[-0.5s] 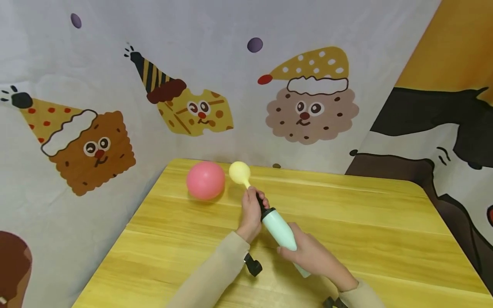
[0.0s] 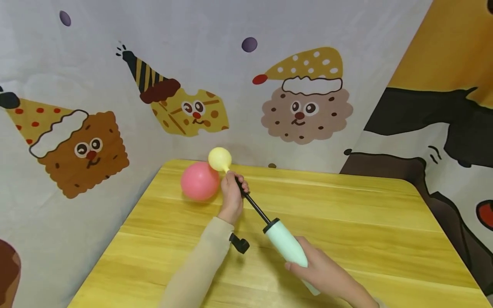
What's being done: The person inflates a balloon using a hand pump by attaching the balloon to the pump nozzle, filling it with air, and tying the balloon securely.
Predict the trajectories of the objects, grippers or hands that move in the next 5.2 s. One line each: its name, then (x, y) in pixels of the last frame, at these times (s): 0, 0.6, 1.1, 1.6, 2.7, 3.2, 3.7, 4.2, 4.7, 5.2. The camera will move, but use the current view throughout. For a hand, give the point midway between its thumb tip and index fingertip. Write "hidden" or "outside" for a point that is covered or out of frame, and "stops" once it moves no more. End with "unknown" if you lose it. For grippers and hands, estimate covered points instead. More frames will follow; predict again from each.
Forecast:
yellow balloon: (220, 159) (231, 173) (211, 156) (222, 161) (213, 163) (228, 172) (210, 160) (225, 172) (205, 162) (223, 170)
mint green hand pump: (283, 240) (273, 231) (280, 237) (277, 234) (284, 242) (273, 231) (285, 242) (271, 230) (278, 240) (271, 233)
left hand: (238, 175) (248, 189) (230, 174) (240, 181) (234, 180) (247, 191) (230, 176) (245, 190) (229, 179) (244, 191)
right hand: (286, 250) (275, 240) (284, 249) (280, 246) (287, 252) (275, 241) (288, 252) (274, 241) (282, 252) (273, 244)

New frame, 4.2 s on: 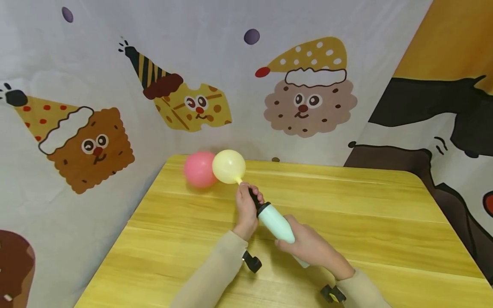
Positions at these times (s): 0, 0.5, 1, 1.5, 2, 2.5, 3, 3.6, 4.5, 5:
yellow balloon: (229, 167) (209, 157) (227, 165) (216, 158) (218, 163) (225, 164) (206, 159) (221, 167) (222, 166) (198, 156)
mint green hand pump: (276, 223) (282, 233) (276, 226) (279, 230) (279, 234) (271, 225) (279, 237) (269, 225) (272, 227) (281, 235)
left hand: (249, 185) (233, 174) (248, 185) (238, 177) (240, 182) (243, 182) (228, 177) (242, 186) (245, 186) (224, 175)
right hand: (278, 234) (286, 244) (278, 237) (284, 241) (283, 245) (275, 236) (283, 248) (272, 238) (273, 236) (285, 246)

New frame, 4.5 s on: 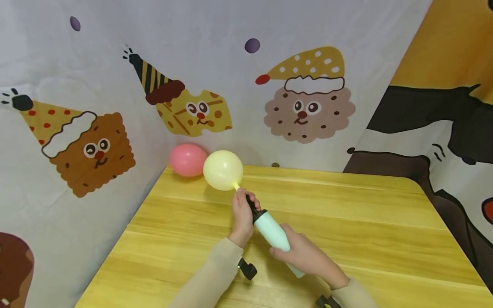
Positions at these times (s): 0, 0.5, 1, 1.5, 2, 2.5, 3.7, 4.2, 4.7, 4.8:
yellow balloon: (223, 170) (198, 160) (219, 166) (209, 163) (204, 164) (220, 170) (217, 174) (193, 160) (216, 168) (218, 174)
mint green hand pump: (272, 232) (280, 239) (273, 235) (276, 235) (274, 238) (269, 232) (272, 235) (281, 241) (274, 238) (273, 235)
left hand: (245, 191) (224, 179) (239, 189) (233, 183) (231, 187) (241, 191) (242, 194) (221, 179) (238, 191) (243, 195)
right hand: (273, 241) (284, 251) (274, 245) (280, 247) (279, 251) (272, 243) (275, 244) (285, 254) (277, 250) (276, 248)

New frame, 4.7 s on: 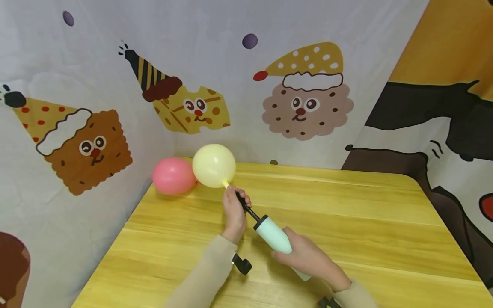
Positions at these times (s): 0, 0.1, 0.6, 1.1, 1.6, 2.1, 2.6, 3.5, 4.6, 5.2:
yellow balloon: (214, 166) (216, 172) (207, 164) (211, 166) (223, 171) (205, 160) (223, 168) (206, 163) (221, 175) (224, 171)
mint green hand pump: (273, 235) (271, 232) (274, 237) (280, 241) (273, 232) (279, 243) (274, 233) (282, 239) (267, 233) (270, 235)
left hand: (236, 189) (241, 193) (231, 185) (238, 188) (247, 190) (228, 180) (246, 192) (230, 179) (245, 194) (243, 192)
right hand: (276, 248) (274, 245) (278, 250) (282, 255) (277, 245) (283, 257) (275, 246) (286, 253) (270, 243) (273, 245)

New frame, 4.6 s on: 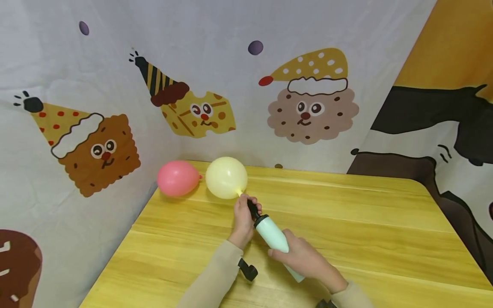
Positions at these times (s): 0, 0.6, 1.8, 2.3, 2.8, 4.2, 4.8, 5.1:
yellow balloon: (226, 178) (229, 174) (261, 167) (246, 163) (254, 163) (280, 176) (270, 178) (273, 176)
mint green hand pump: (272, 235) (275, 238) (342, 236) (366, 232) (372, 233) stops
left hand: (250, 197) (248, 195) (245, 190) (246, 191) (245, 193) (269, 205) (276, 214) (278, 215)
right hand: (274, 246) (278, 248) (346, 244) (372, 241) (378, 240) (285, 211) (271, 207) (271, 207)

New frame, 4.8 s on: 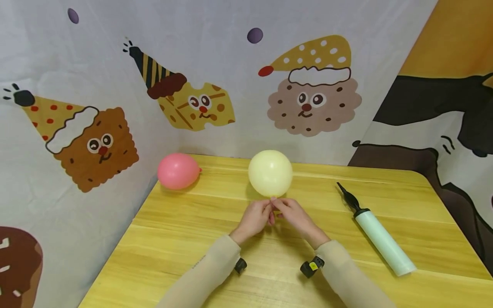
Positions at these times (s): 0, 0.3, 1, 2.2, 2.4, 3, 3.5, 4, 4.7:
yellow balloon: (270, 174) (274, 171) (292, 163) (260, 184) (258, 190) (240, 186) (252, 193) (242, 194) (241, 192)
left hand: (276, 209) (279, 211) (279, 213) (281, 205) (283, 208) (262, 196) (281, 212) (275, 206) (273, 210)
right hand: (271, 203) (272, 203) (279, 193) (283, 213) (283, 215) (288, 213) (288, 216) (285, 215) (291, 213)

